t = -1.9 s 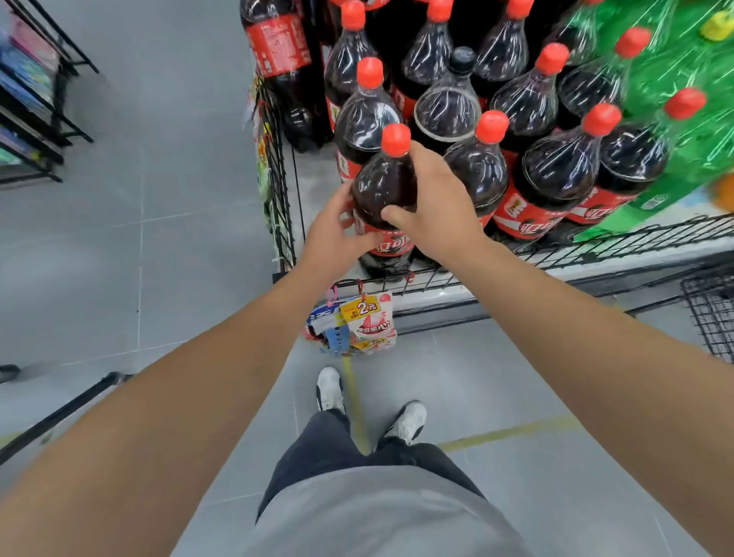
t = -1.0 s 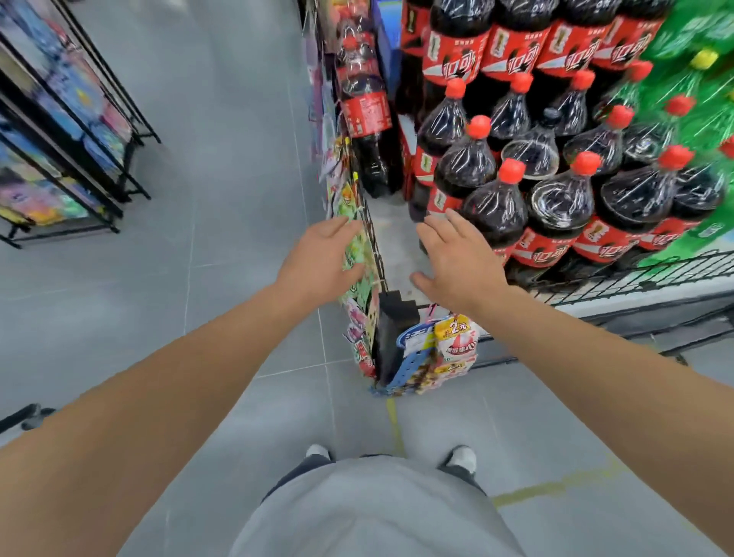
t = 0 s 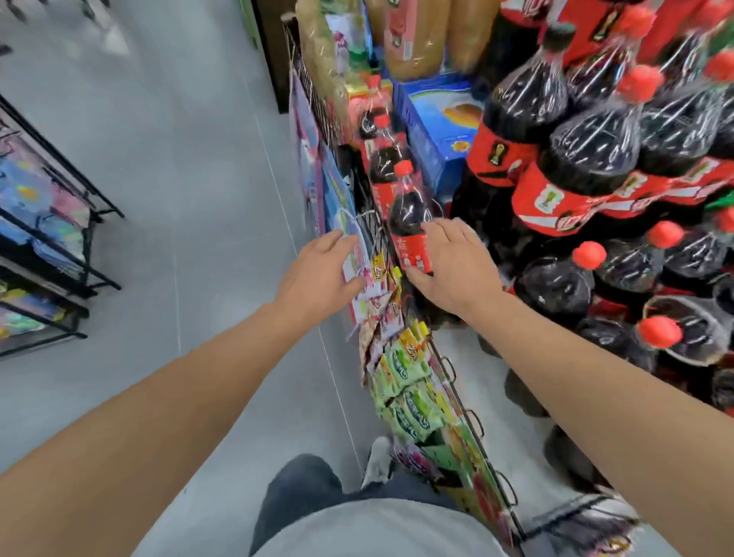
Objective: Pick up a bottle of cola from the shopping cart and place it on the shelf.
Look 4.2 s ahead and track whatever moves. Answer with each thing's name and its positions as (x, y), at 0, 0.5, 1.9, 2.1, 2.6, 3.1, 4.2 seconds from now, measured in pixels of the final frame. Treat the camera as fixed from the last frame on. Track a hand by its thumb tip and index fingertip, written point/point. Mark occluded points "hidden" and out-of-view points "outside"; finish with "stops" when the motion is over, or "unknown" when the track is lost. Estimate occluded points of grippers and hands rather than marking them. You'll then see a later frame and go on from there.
large cola bottle with red cap: (373, 118) (373, 118) (374, 130) (377, 130) (379, 131) (381, 130) (385, 135)
left hand: (361, 276)/(353, 232) (349, 162)/(347, 130) (384, 92)/(397, 80) (387, 96)/(401, 80) (392, 101)/(405, 84) (383, 120)/(403, 102) (359, 131)/(368, 117)
right hand: (409, 269)/(429, 224) (374, 143)/(394, 115) (376, 118)/(394, 100) (377, 119)/(398, 100) (382, 118)/(404, 97) (362, 125)/(402, 99) (379, 144)/(403, 130)

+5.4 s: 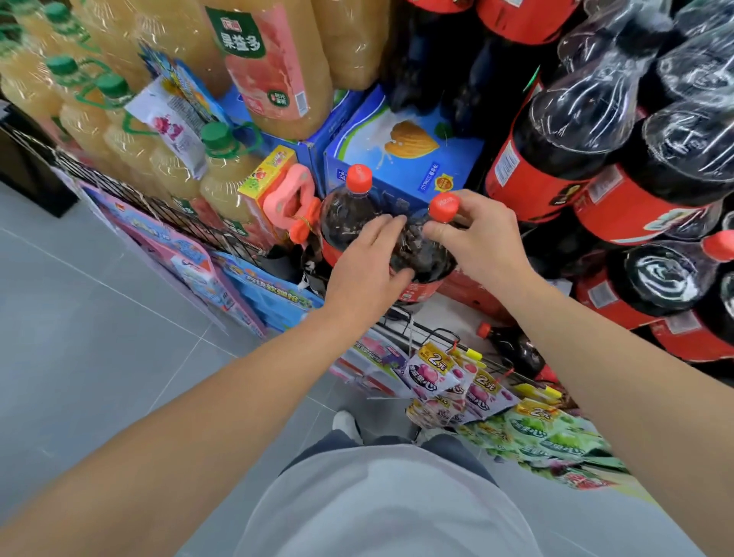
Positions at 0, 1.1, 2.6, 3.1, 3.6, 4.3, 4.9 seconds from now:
large cola bottle with red cap: (422, 250) (422, 252) (400, 245) stops
large cola bottle with red cap: (523, 351) (523, 351) (500, 351) (477, 303) (487, 295) (452, 278) (445, 277)
left hand: (410, 273)/(397, 218) (413, 278)/(389, 228) (497, 324)/(492, 310) (523, 280)/(518, 258) (557, 279)/(556, 238) (519, 262)/(531, 224) (515, 262)/(520, 215)
right hand: (422, 228)/(428, 215) (437, 278)/(445, 213) (550, 375)/(547, 316) (521, 352)/(536, 265) (525, 337)/(553, 259) (482, 317)/(513, 242) (481, 317)/(512, 242)

